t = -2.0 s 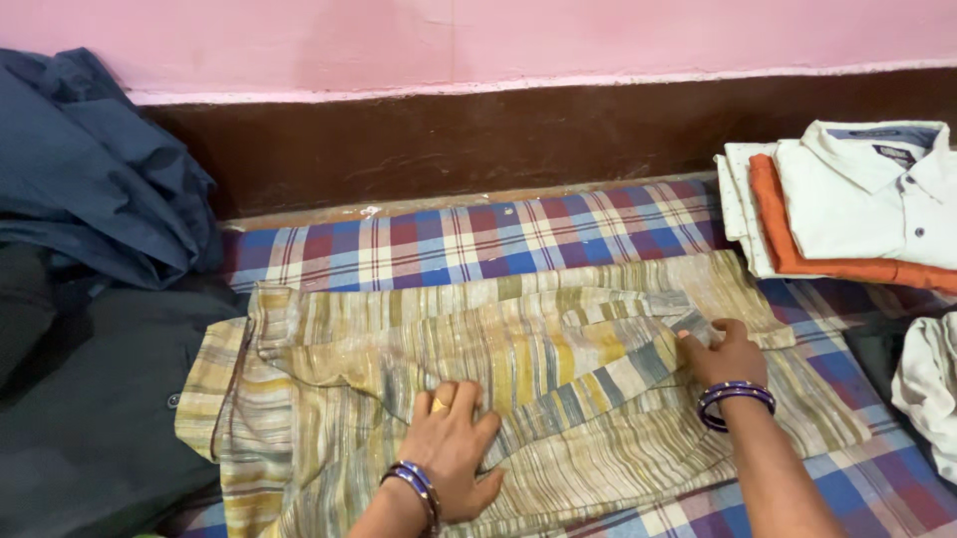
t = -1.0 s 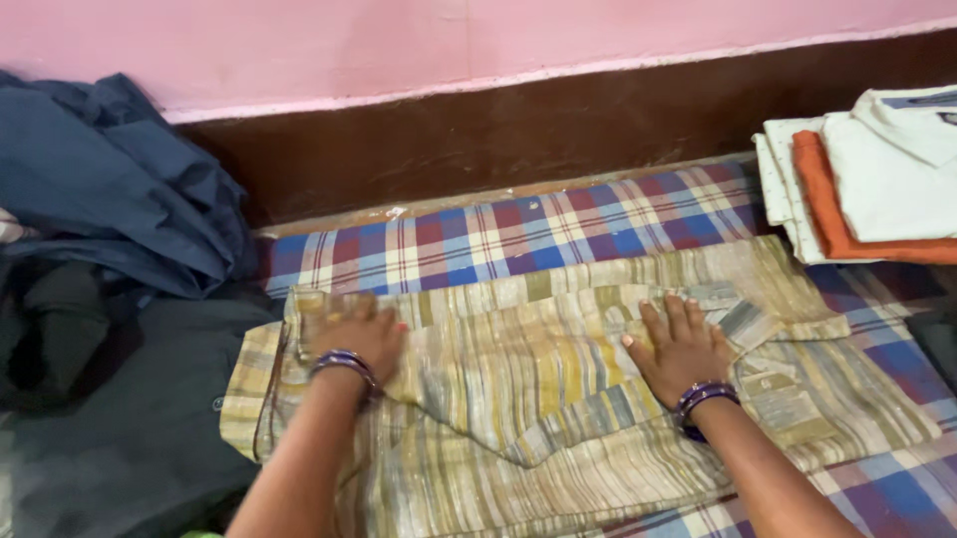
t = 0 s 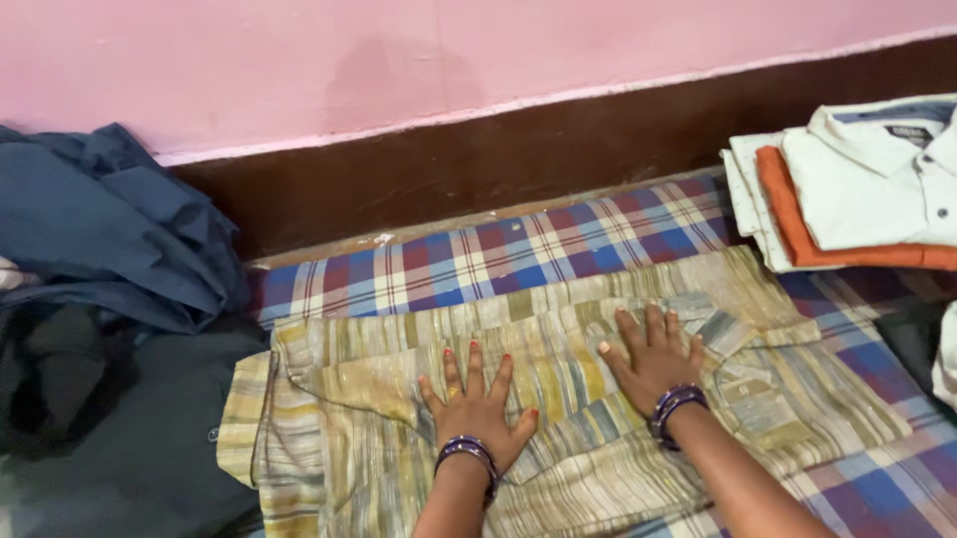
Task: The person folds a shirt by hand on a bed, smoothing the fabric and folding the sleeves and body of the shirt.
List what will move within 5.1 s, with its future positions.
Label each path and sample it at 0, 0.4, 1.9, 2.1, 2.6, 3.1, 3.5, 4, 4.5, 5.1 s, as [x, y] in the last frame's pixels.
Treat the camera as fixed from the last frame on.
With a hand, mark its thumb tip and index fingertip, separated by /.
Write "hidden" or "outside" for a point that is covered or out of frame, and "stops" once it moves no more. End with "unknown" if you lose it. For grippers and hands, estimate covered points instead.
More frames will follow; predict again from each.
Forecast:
yellow and olive striped shirt: [546, 423] [546, 423] [546, 423] [546, 423] [546, 423] [546, 423] [540, 405] [541, 399] [549, 403] [553, 410]
right hand: [598, 352]/[617, 309] [538, 371]/[541, 324] [709, 321]/[722, 288] [733, 333]/[745, 299] [752, 342]/[769, 306] [726, 337]/[759, 307] [720, 337]/[796, 312] [732, 329]/[775, 314] [737, 326]/[785, 306] [647, 318]/[676, 281]

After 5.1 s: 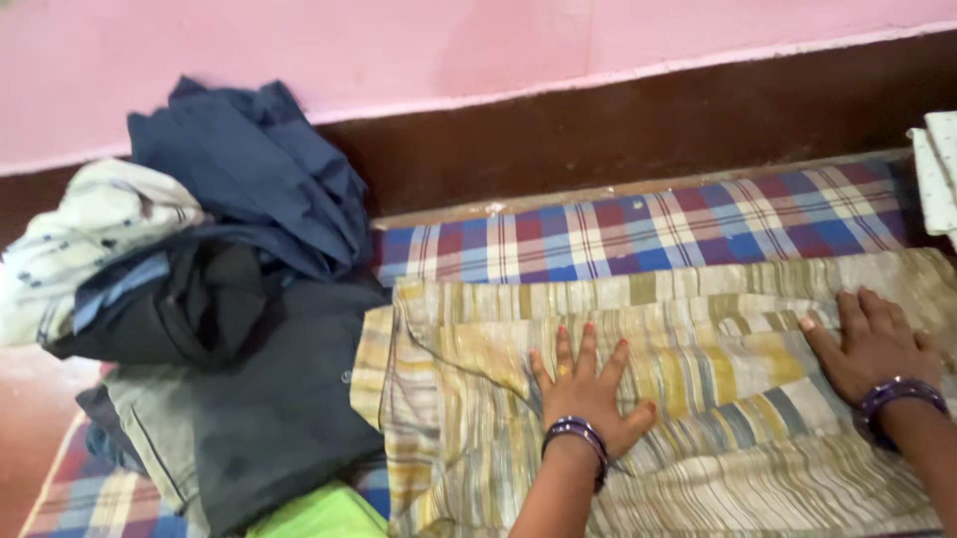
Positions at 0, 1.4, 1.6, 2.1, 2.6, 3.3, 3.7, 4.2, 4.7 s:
left hand: [648, 406]/[618, 339] [556, 454]/[514, 347] [571, 417]/[529, 339] [631, 406]/[589, 338] [642, 423]/[595, 345] [643, 416]/[595, 343] [653, 394]/[601, 339] [554, 329]/[547, 295] [541, 315]/[507, 289]
right hand: [804, 326]/[847, 289] [798, 331]/[839, 299] [798, 332]/[840, 298] [806, 327]/[848, 292] [785, 332]/[826, 295] [719, 342]/[749, 301] [722, 342]/[763, 299] stops

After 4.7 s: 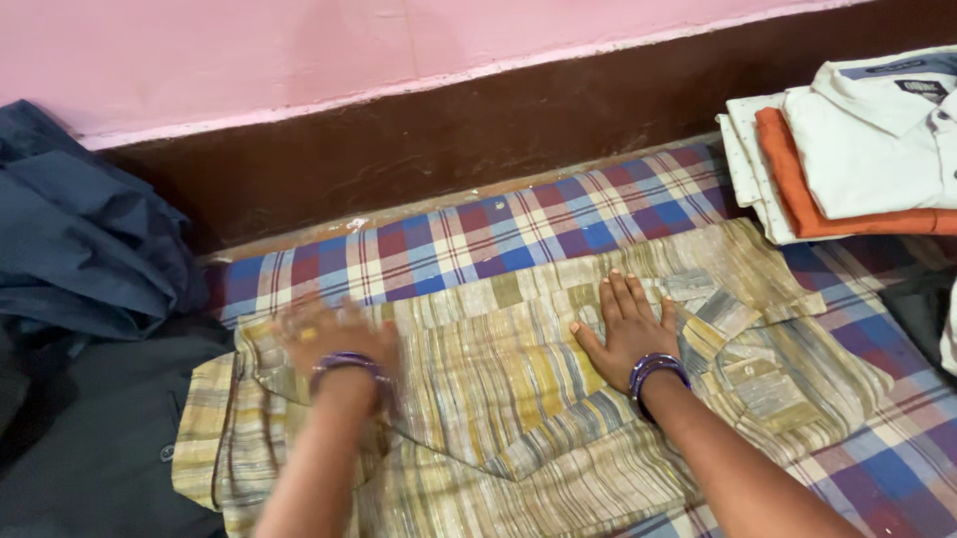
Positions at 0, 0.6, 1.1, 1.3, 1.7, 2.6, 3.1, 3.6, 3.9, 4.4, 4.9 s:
yellow and olive striped shirt: [531, 396] [531, 396] [531, 396] [531, 396] [531, 396] [503, 407] [508, 414] [539, 420] stops
left hand: [397, 332]/[360, 308] [555, 372]/[525, 319] [555, 370]/[524, 319] [553, 368]/[522, 318] [551, 368]/[521, 318] [548, 369]/[518, 321] [549, 370]/[519, 321] [549, 370]/[520, 320] [551, 370]/[521, 321] [552, 371]/[521, 321] [575, 434]/[548, 363]
right hand: [579, 328]/[608, 280] [542, 335]/[543, 282] [640, 285]/[664, 250] [685, 279]/[720, 258] [684, 284]/[713, 261] [810, 351]/[841, 349] [785, 347]/[798, 324] [723, 347]/[758, 310] [737, 338]/[775, 305] [604, 387]/[619, 334] [602, 390]/[618, 337]

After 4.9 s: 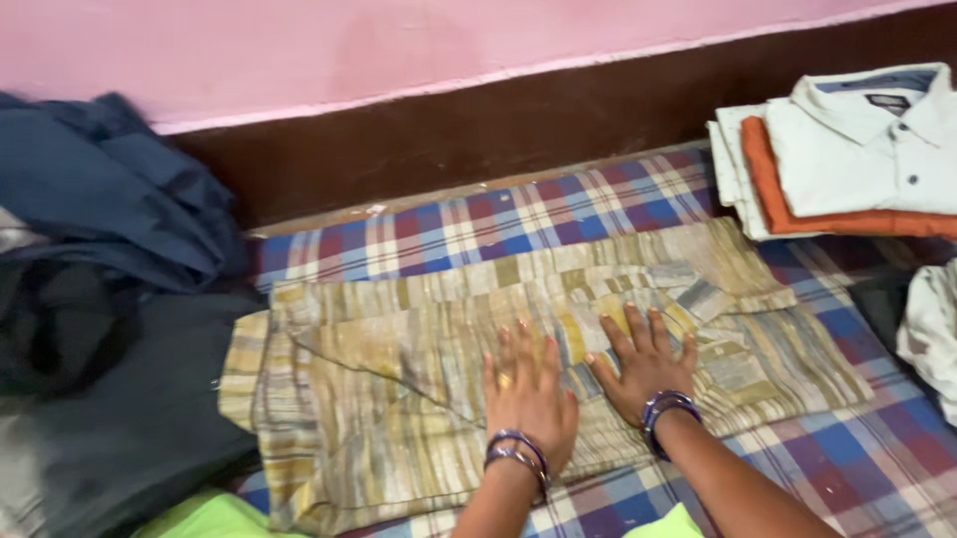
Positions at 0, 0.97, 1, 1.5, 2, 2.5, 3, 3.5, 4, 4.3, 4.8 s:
yellow and olive striped shirt: [531, 374] [531, 374] [531, 374] [531, 374] [531, 374] [531, 374] [531, 374] [531, 374] [531, 374] [531, 374] [507, 366]
left hand: [560, 390]/[539, 329] [351, 403]/[311, 375] [345, 403]/[304, 373] [385, 360]/[353, 333] [553, 408]/[531, 358] [455, 377]/[418, 349] [515, 392]/[483, 348] [569, 400]/[547, 350] stops
right hand: [589, 359]/[606, 314] [586, 359]/[604, 313] [586, 358]/[605, 313] [583, 357]/[602, 313] [586, 359]/[605, 314] [585, 359]/[604, 315] [583, 358]/[603, 314] [583, 357]/[602, 312] [585, 356]/[603, 311] [588, 358]/[604, 315] [704, 291]/[748, 270]

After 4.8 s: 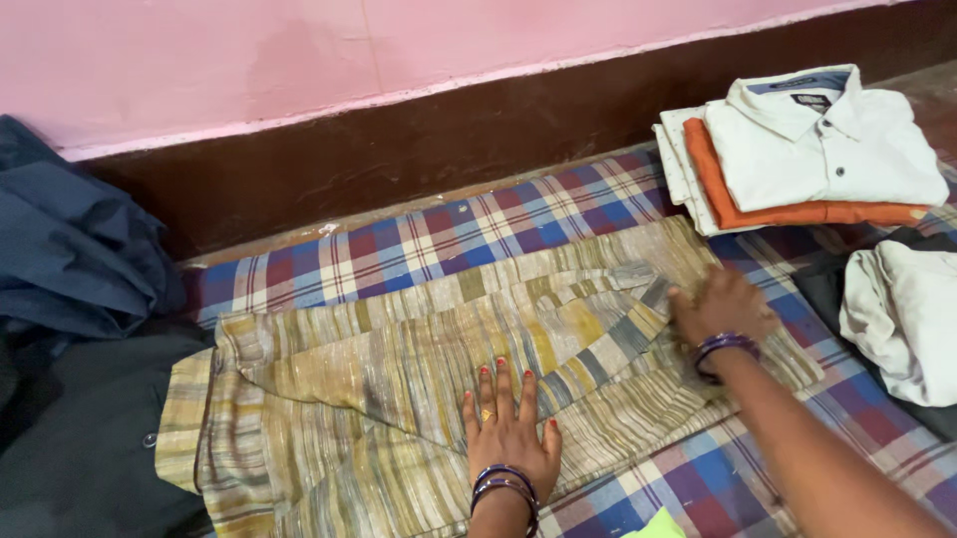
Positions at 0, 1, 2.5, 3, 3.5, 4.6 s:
yellow and olive striped shirt: [486, 392] [377, 433] [453, 362] [459, 350] [457, 347] [468, 333]
left hand: [550, 422]/[524, 369] [552, 424]/[521, 373] [511, 359]/[523, 345] [522, 390]/[533, 365] [500, 353]/[490, 340] [513, 329]/[493, 296]
right hand: [668, 294]/[707, 270] [549, 357]/[546, 329] [571, 359]/[566, 332] [574, 357]/[575, 345] [573, 342]/[581, 317] [585, 341]/[615, 320]

